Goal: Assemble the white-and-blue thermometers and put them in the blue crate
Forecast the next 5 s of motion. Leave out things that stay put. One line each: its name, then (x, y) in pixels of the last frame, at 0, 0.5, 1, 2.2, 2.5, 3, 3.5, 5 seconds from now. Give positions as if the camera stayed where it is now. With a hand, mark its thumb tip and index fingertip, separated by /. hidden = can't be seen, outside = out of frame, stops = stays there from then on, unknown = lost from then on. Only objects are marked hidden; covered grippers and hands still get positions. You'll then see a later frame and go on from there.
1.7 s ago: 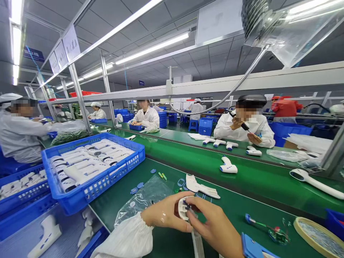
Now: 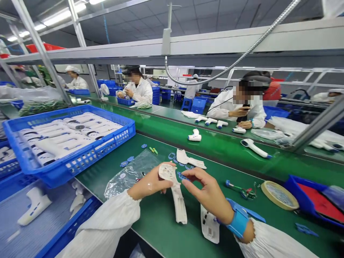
white thermometer half shell: (175, 188) (152, 142) hidden (148, 141) stops
small blue button strip: (183, 176) (212, 188) (225, 186) (221, 187) (221, 187) (222, 190) (221, 191) (221, 196)
white half shell with blue trigger: (210, 224) (210, 224) (210, 224) (231, 216) (231, 215) (230, 212) (230, 213) (229, 221)
left hand: (174, 183)/(175, 165) (152, 143)/(147, 135) unknown
right hand: (185, 179)/(182, 175) (213, 181)/(206, 183) (224, 182)/(217, 181) (224, 195)/(217, 191) (223, 195)/(216, 192) (226, 194)/(224, 180) (222, 193)/(218, 187) (221, 206)/(219, 197)

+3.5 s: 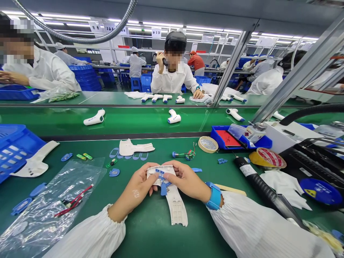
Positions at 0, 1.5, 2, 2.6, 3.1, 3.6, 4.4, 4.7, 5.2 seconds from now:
small blue button strip: (160, 174) (161, 179) (163, 182) (162, 183) (163, 168) (165, 180) (167, 181) stops
white half shell with blue trigger: (171, 191) (169, 203) (169, 208) (169, 209) (159, 184) (165, 186) stops
green circuit board assembly with wires: (187, 155) (187, 155) (187, 155) (187, 155) (187, 155) (187, 155) (183, 157) (180, 162) (166, 203)
round blue sensor cap: (174, 154) (174, 154) (174, 154) (174, 154) (174, 154) (173, 154) (177, 156) (171, 162) (181, 160)
left hand: (162, 171)/(161, 167) (160, 180)/(161, 175) (161, 182)/(161, 180) (162, 182)/(160, 180) (167, 183)/(167, 168) (159, 192)/(162, 175) (192, 161)/(188, 150) (185, 165)/(190, 161) (165, 198)/(174, 204)
right hand: (163, 174)/(161, 168) (165, 187)/(163, 178) (167, 191)/(165, 184) (165, 192)/(164, 185) (169, 168)/(170, 167) (194, 157)/(191, 150) (194, 146)/(192, 147) (192, 150)/(193, 148) (176, 173)/(172, 175)

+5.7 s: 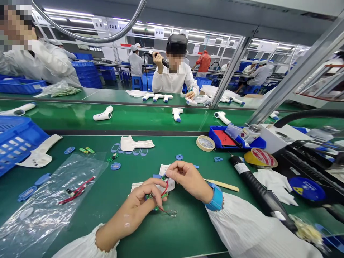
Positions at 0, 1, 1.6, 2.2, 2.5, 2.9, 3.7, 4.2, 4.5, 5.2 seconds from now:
white half shell with blue trigger: (161, 181) (161, 181) (161, 181) (161, 175) (159, 175) (160, 176) (161, 173) (164, 171) stops
green circuit board assembly with wires: (160, 201) (152, 196) (161, 193) (166, 194) stops
left hand: (161, 195)/(160, 208) (158, 187)/(155, 194) (153, 201)/(164, 189) (160, 204)/(167, 191) (161, 209)/(167, 191) (162, 214)/(167, 191) (165, 209)/(169, 180) (162, 205)/(169, 181) (161, 204)/(168, 180) (162, 204)/(167, 187)
right hand: (165, 171)/(167, 173) (165, 184)/(160, 174) (171, 183)/(166, 177) (172, 178)/(167, 171) stops

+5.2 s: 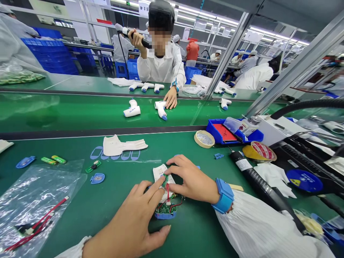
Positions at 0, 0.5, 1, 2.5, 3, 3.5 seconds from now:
green circuit board assembly with wires: (166, 206) (166, 206) (165, 207) (166, 206) (169, 197) (167, 200)
left hand: (162, 222)/(167, 197) (161, 219)/(166, 200) (161, 219)/(168, 197) (159, 215)/(169, 196) (161, 199)/(165, 187) (162, 204)/(167, 189)
right hand: (168, 186)/(165, 175) (167, 188)/(165, 176) (168, 186)/(164, 175) (169, 186)/(165, 175) (197, 183)/(193, 169) (313, 200)/(280, 183)

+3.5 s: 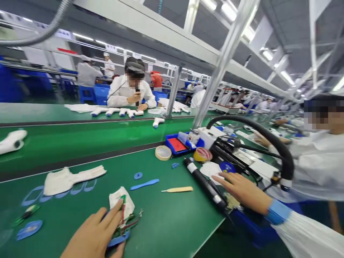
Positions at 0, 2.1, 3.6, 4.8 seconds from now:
white half shell with blue trigger: (121, 205) (121, 205) (120, 213) (120, 211)
green circuit board assembly with wires: (124, 226) (124, 227) (121, 233) (120, 233)
black electric screwdriver: (204, 183) (176, 135) (159, 156) (148, 162)
left hand: (118, 233)/(125, 213) (116, 217)/(124, 201) (119, 206)/(125, 205) (120, 209)/(123, 210)
right hand: (231, 184)/(213, 177) (170, 127)/(175, 127) (148, 153)/(148, 149) (128, 167)/(135, 157)

